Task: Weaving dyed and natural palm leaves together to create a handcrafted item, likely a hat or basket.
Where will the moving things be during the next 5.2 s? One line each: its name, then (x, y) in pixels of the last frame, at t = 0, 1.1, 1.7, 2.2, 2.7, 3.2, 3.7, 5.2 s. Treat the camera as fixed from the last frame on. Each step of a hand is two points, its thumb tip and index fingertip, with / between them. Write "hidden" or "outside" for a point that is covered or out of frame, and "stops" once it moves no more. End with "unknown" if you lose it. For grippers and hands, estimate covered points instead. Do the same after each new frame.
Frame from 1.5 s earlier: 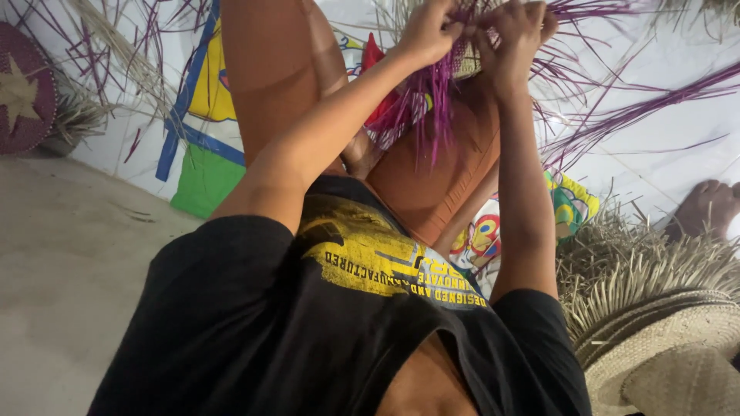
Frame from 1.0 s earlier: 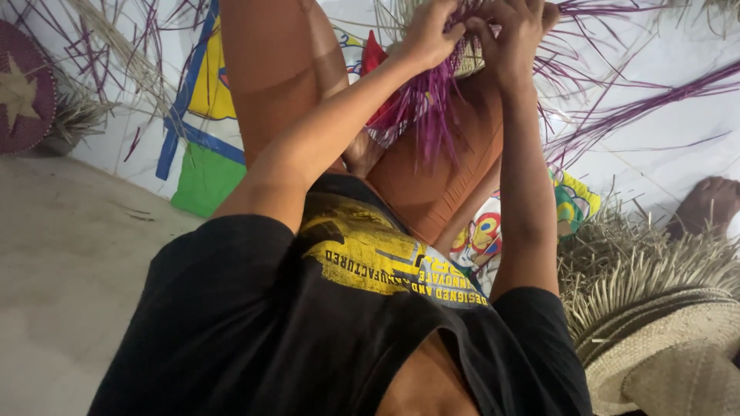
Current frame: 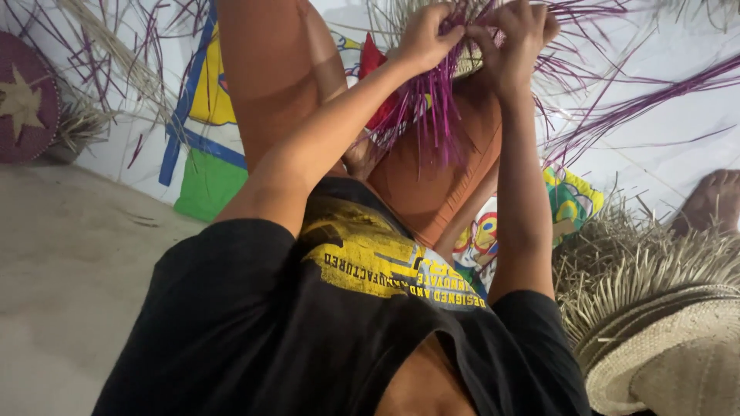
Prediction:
purple and natural palm-leaf weaving: (460, 53) (498, 82) (525, 105) (519, 73) (529, 72) (530, 74) (520, 79) (520, 75)
thin pale palm strip: hidden hidden (426, 112) (478, 88) (524, 66) (522, 76) (510, 78) (502, 68)
left hand: (459, 27)/(457, 23) (493, 66)/(490, 67) (539, 88)/(504, 87) (530, 56)/(518, 69) (519, 38)/(488, 57) (536, 74)/(489, 67) (505, 88)/(501, 88) (514, 77)/(510, 79)
right hand: (465, 30)/(478, 27) (514, 67)/(518, 52) (481, 132)/(483, 121) (509, 92)/(506, 96) (528, 89)/(524, 97) (523, 89)/(517, 94) (514, 102)/(510, 107) (519, 93)/(513, 96)

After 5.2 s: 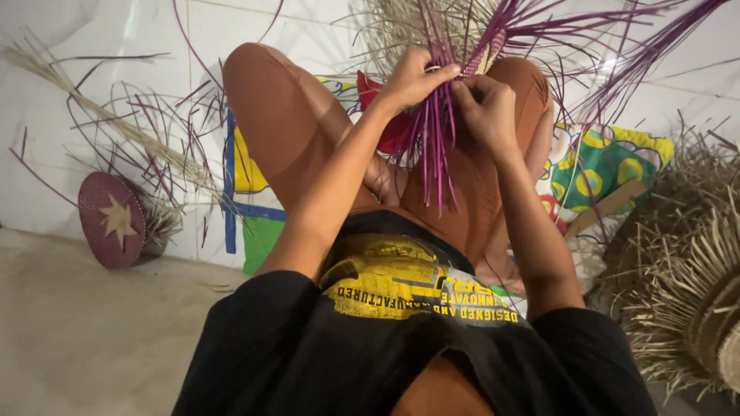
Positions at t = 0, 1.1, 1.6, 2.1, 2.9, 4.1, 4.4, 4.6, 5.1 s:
purple and natural palm-leaf weaving: (458, 69) (453, 77) (456, 70) (454, 61) (450, 62) (441, 64) (439, 62) (437, 64) (443, 68)
left hand: (455, 72)/(453, 75) (441, 86)/(432, 84) (437, 72)/(433, 77) (444, 61)/(443, 60) (441, 58)/(444, 61) (437, 47)/(439, 51) (437, 55)/(438, 52) (435, 54)/(437, 55) (445, 57)/(446, 57)
right hand: (460, 87)/(458, 91) (469, 84)/(467, 92) (471, 75)/(469, 83) (475, 74)/(461, 56) (441, 64)/(437, 62) (435, 59)/(430, 58) (431, 50)/(438, 40) (435, 58)/(432, 56) (439, 50)/(436, 50)

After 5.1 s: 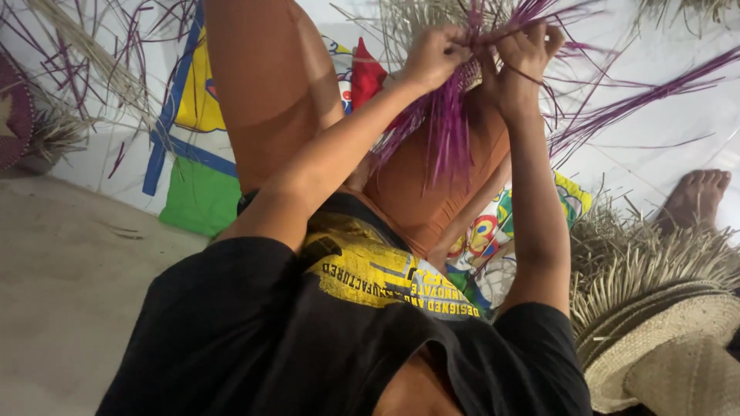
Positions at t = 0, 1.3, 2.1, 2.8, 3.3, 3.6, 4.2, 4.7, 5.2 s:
right hand: (479, 44)/(478, 43) (480, 53)/(478, 56) (469, 65)/(474, 58) (480, 46)/(478, 43) (483, 51)/(486, 47) (478, 87)/(471, 73) (474, 73)/(479, 62) (478, 64)/(476, 64) (475, 62)/(476, 65)

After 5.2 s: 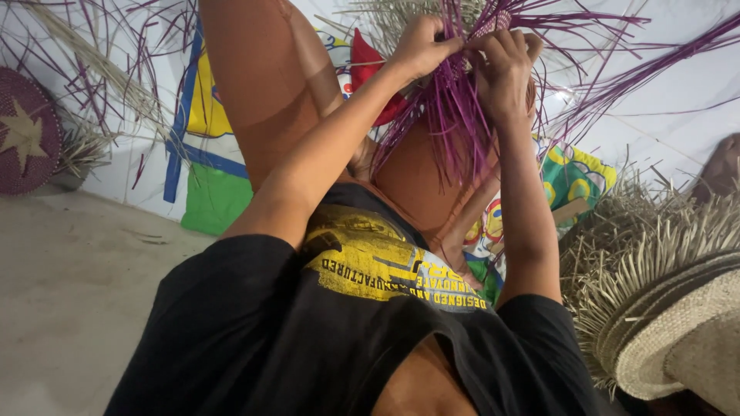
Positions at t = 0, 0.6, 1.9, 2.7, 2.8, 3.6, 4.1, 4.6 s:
purple and natural palm-leaf weaving: (468, 44) (471, 51) (480, 48) (475, 61) (487, 52) (484, 55) (474, 59) (472, 58)
thin pale palm strip: (375, 64) hidden (390, 67) (481, 49) (461, 40) (467, 53) (462, 57) (462, 57)
left hand: (461, 44)/(462, 44) (470, 52)/(451, 57) (470, 54)/(463, 53) (484, 52)/(476, 54) (484, 43)/(483, 42) (452, 52)/(443, 45) (459, 57)/(443, 56) (457, 54)/(453, 59)
right hand: (466, 48)/(467, 51) (487, 24)/(486, 20) (486, 53)/(483, 42) (494, 59)/(493, 49) (518, 41)/(507, 51) (475, 69)/(465, 72) stops

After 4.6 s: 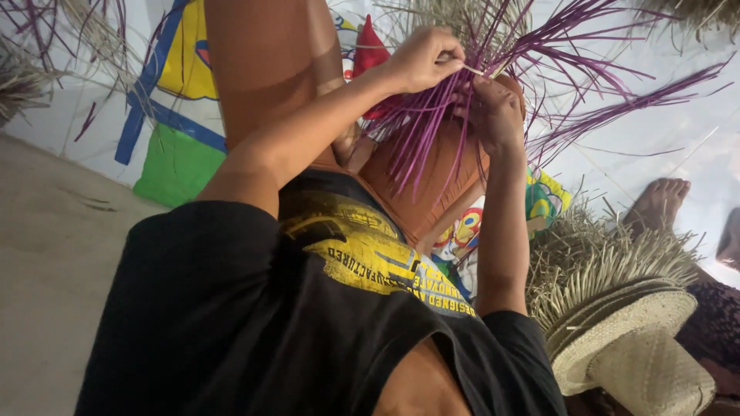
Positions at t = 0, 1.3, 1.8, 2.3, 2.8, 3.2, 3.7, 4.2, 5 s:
purple and natural palm-leaf weaving: (474, 69) (465, 61) (467, 59) (468, 59) (469, 59) (471, 60) (472, 60) (472, 59) (473, 53)
thin pale palm strip: (465, 67) hidden (379, 49) (377, 50) (380, 52) (380, 55) (381, 57) (379, 52) hidden
left hand: (460, 63)/(455, 67) (463, 45)/(456, 43) (464, 46)/(466, 48) (466, 49)/(465, 52) (464, 48)/(463, 51) (470, 54)/(465, 57) (467, 55)/(459, 64) (465, 50)/(460, 55) (460, 49)/(457, 50)
right hand: (479, 81)/(469, 85) (473, 45)/(478, 41) (473, 43)/(478, 40) (464, 57)/(468, 55) (470, 58)/(474, 53) (476, 38)/(480, 38) (479, 47)/(478, 50) (471, 53)/(479, 50) (464, 64)/(468, 60)

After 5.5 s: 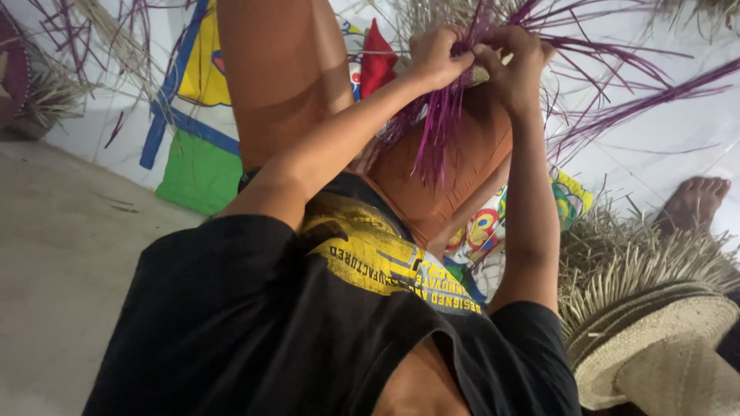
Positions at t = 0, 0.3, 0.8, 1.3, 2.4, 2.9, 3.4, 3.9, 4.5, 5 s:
thin pale palm strip: hidden hidden hidden hidden (464, 56) (464, 53) (381, 62) stops
right hand: (476, 53)/(483, 44) (485, 49)/(492, 48) (482, 62)/(480, 49) (487, 64)/(491, 55) (484, 65)/(473, 74) (493, 63)/(482, 72) (466, 52)/(477, 45) (482, 43)/(486, 47) (478, 44)/(485, 39) (482, 49)/(488, 41)

